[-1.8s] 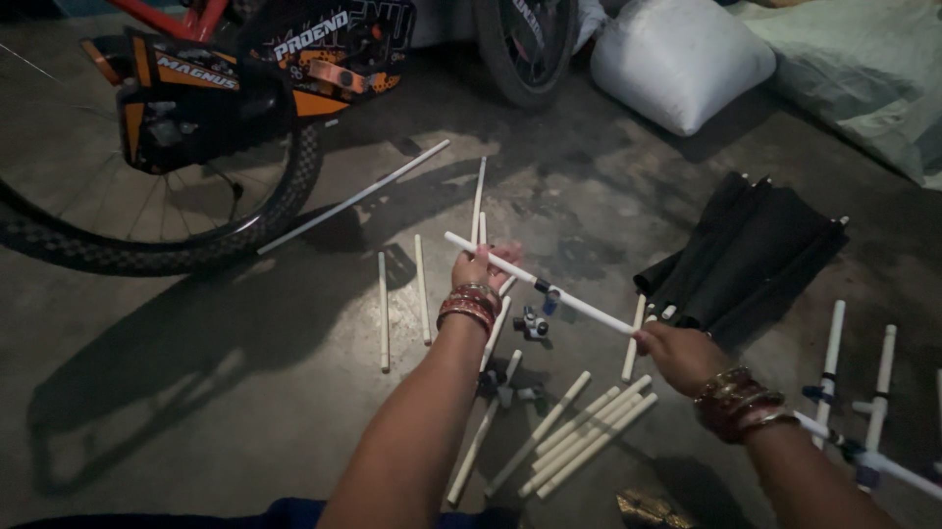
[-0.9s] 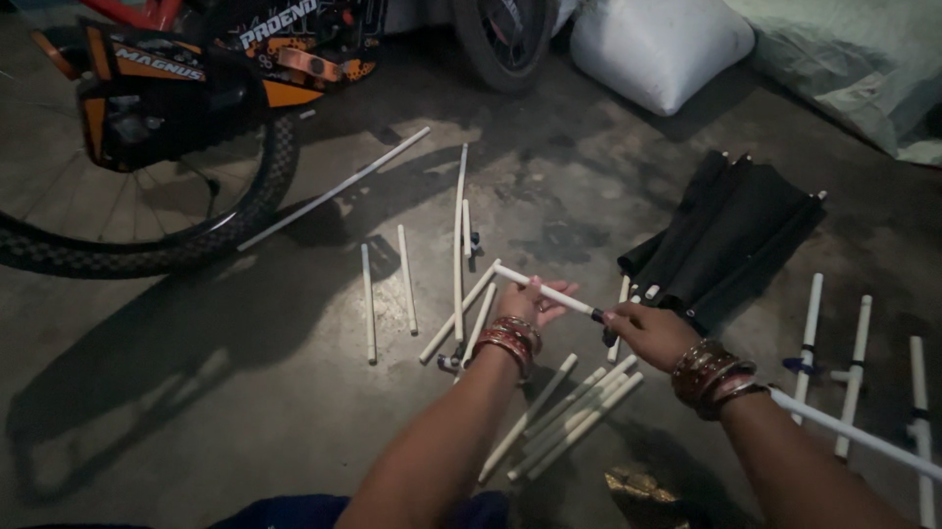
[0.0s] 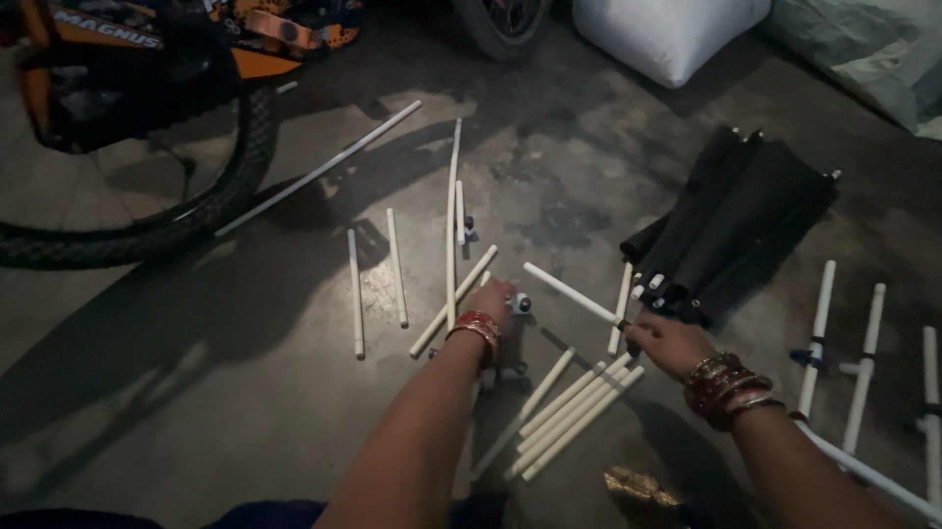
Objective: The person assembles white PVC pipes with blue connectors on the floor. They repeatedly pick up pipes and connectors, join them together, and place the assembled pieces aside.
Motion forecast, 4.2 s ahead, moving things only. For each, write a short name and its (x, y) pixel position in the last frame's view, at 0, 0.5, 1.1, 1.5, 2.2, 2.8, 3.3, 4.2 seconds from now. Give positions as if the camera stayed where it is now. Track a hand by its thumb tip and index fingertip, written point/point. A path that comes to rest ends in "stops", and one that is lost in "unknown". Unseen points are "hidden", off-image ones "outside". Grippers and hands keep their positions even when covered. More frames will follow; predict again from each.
blue and white pipe connector: (514, 303) (503, 279) (490, 271) (492, 277) (496, 275) (503, 267) stops
left hand: (508, 317)/(514, 291) (492, 278)/(497, 264) (480, 259)/(489, 261) (483, 262)/(487, 266) (489, 264)/(499, 258) (483, 256)/(500, 252) (496, 249)/(501, 269) (490, 235)/(508, 260)
right hand: (628, 328)/(632, 339) (627, 324)/(624, 331) (622, 329)/(622, 333) (627, 333)/(624, 339) (628, 334)/(626, 342) (627, 330)/(623, 331) (624, 335)/(622, 339) (628, 325)/(631, 320)

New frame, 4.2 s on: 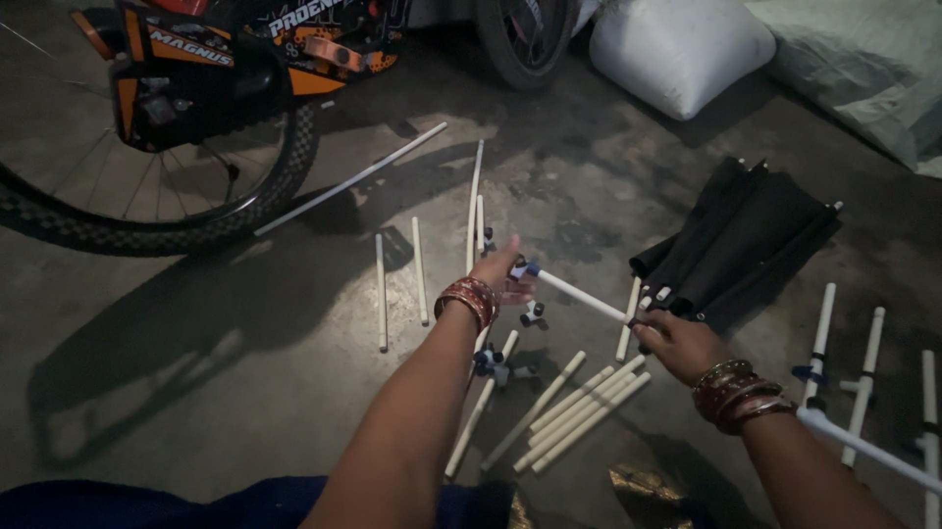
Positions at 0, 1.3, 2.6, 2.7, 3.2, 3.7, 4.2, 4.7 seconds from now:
long white PVC pipe assembly with joints: (615, 313) (618, 309) (611, 301) (612, 302) (619, 305) (642, 301) (673, 316) (797, 353)
blue and white pipe connector: (524, 269) (532, 258) (525, 248) (527, 247) (537, 251) (556, 242) (584, 248) (725, 268)
left hand: (513, 241)/(528, 267) (518, 248)/(524, 249) (518, 227)/(521, 228) (518, 227)/(522, 229) (532, 237)/(533, 243) (516, 234)/(519, 234) (535, 255)/(540, 259) (560, 282)/(561, 284)
right hand: (639, 328)/(642, 326) (646, 328)/(646, 327) (630, 317)/(633, 320) (631, 318)/(633, 324) (644, 322)/(645, 320) (664, 324)/(669, 318) (689, 337)/(695, 330) (816, 382)/(825, 383)

